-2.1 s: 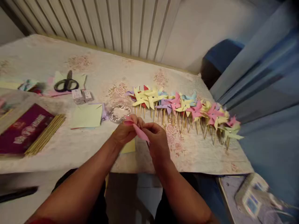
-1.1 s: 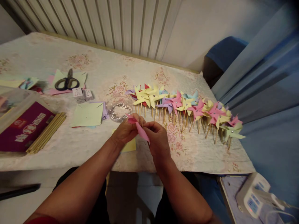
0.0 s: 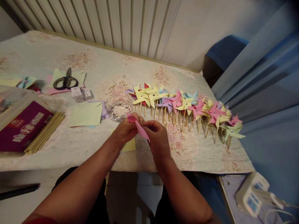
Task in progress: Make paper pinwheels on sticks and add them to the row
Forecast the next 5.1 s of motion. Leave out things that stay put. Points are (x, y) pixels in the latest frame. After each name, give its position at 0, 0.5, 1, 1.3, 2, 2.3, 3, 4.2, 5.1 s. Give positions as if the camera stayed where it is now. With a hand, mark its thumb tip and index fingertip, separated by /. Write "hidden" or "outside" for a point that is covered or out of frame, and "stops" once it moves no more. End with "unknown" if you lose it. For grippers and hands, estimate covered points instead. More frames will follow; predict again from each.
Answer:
pink paper pinwheel on a stick: (140, 128) (140, 127) (140, 125) (140, 125) (139, 126) (140, 126) (139, 126) (145, 114) (151, 112)
left hand: (142, 124)/(137, 124) (142, 124)/(137, 123) (143, 125)/(137, 123) (143, 124)/(139, 119) (143, 123)/(138, 122) (144, 124)/(139, 122) (144, 124)/(138, 122) (140, 114)/(140, 119) (141, 117)/(142, 120)
right hand: (140, 125)/(142, 127) (140, 124)/(142, 126) (141, 124)/(143, 125) (142, 124)/(143, 125) (141, 126)/(142, 126) (141, 126)/(142, 126) (140, 126)/(142, 126) (145, 128)/(146, 129) (150, 126)/(151, 126)

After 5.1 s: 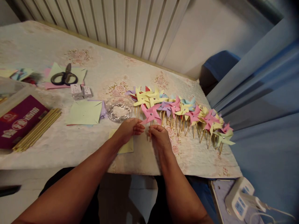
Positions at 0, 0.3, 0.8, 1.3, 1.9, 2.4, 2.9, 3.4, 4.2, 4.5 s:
left hand: (142, 119)/(142, 122) (145, 125)/(142, 120) (143, 124)/(141, 125) (146, 125)/(142, 124) (154, 135)/(149, 136) (153, 132)/(148, 134) stops
right hand: (150, 129)/(150, 129) (151, 128)/(151, 128) (149, 129)/(150, 129) (151, 127)/(152, 127) (151, 126)/(152, 127) (151, 126)/(152, 125) (161, 122)/(160, 126) (158, 123)/(159, 129) (154, 125)/(154, 130) (151, 127)/(153, 128)

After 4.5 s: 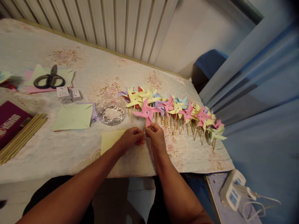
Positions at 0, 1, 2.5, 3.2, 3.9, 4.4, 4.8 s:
right hand: (145, 128)/(146, 129) (157, 120)/(155, 126) (153, 121)/(151, 126) (142, 129)/(143, 129) (140, 130)/(141, 130) unknown

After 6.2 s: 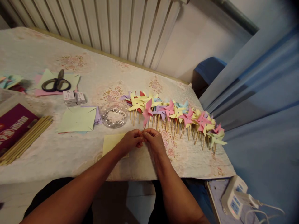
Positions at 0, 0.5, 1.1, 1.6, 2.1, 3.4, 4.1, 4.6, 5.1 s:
pink paper pinwheel on a stick: (147, 113) (147, 114) (148, 113) (145, 115) (138, 117) (138, 117) (146, 113) (148, 113) (149, 113)
left hand: (145, 139)/(142, 139) (144, 139)/(143, 140) (144, 140)/(144, 140) (141, 128)/(140, 125) (137, 125)/(138, 129) (138, 126)/(138, 130) (145, 139)/(143, 137) (146, 140)/(143, 140) (146, 140)/(143, 141)
right hand: (143, 133)/(143, 134) (143, 133)/(144, 133) (143, 133)/(144, 135) (142, 133)/(143, 137) (138, 136)/(140, 139) (138, 136)/(140, 139) (143, 133)/(144, 135) stops

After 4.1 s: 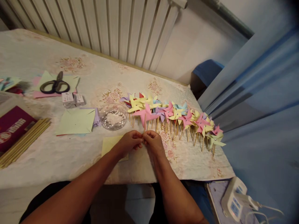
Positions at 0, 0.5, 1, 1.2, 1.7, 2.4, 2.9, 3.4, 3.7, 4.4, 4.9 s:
pink paper pinwheel on a stick: (146, 114) (148, 115) (148, 115) (148, 115) (149, 115) (147, 117) (146, 116) (146, 116) (146, 115) (152, 121) (153, 121)
left hand: (145, 141)/(143, 139) (146, 142)/(142, 142) (145, 142)/(143, 143) (145, 141)/(142, 143) (144, 141)/(142, 142) (143, 140)/(142, 142) (143, 141)/(142, 142) (143, 141)/(142, 142) (144, 140)/(141, 142) (146, 146)/(143, 147) (147, 146)/(143, 147)
right hand: (143, 134)/(144, 137) (143, 134)/(144, 136) (143, 135)/(144, 137) (142, 135)/(144, 137) (142, 136)/(142, 136) (142, 135)/(142, 136) (142, 135)/(143, 137) (141, 135)/(142, 137) (151, 130)/(151, 131) (164, 125)/(162, 122) (164, 125)/(161, 123)

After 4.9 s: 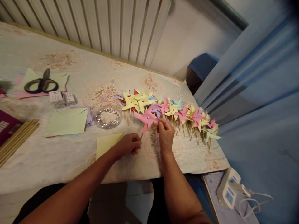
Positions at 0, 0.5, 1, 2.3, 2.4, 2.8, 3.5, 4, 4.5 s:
pink paper pinwheel on a stick: (148, 118) (147, 117) (148, 119) (141, 115) (140, 115) (135, 118) stops
left hand: (142, 144)/(139, 145) (142, 143)/(139, 144) (142, 144)/(139, 145) (127, 122)/(123, 116) (126, 122)/(122, 112) (124, 124)/(124, 116) (122, 124)/(121, 124) (120, 124)/(120, 125) (122, 124)/(119, 118)
right hand: (160, 122)/(157, 119) (165, 121)/(160, 117) (160, 121)/(157, 118) (137, 133)/(138, 136) (137, 134)/(138, 136) (136, 136)/(139, 138) (137, 137)/(138, 139) (136, 138)/(138, 140) (138, 136)/(141, 138)

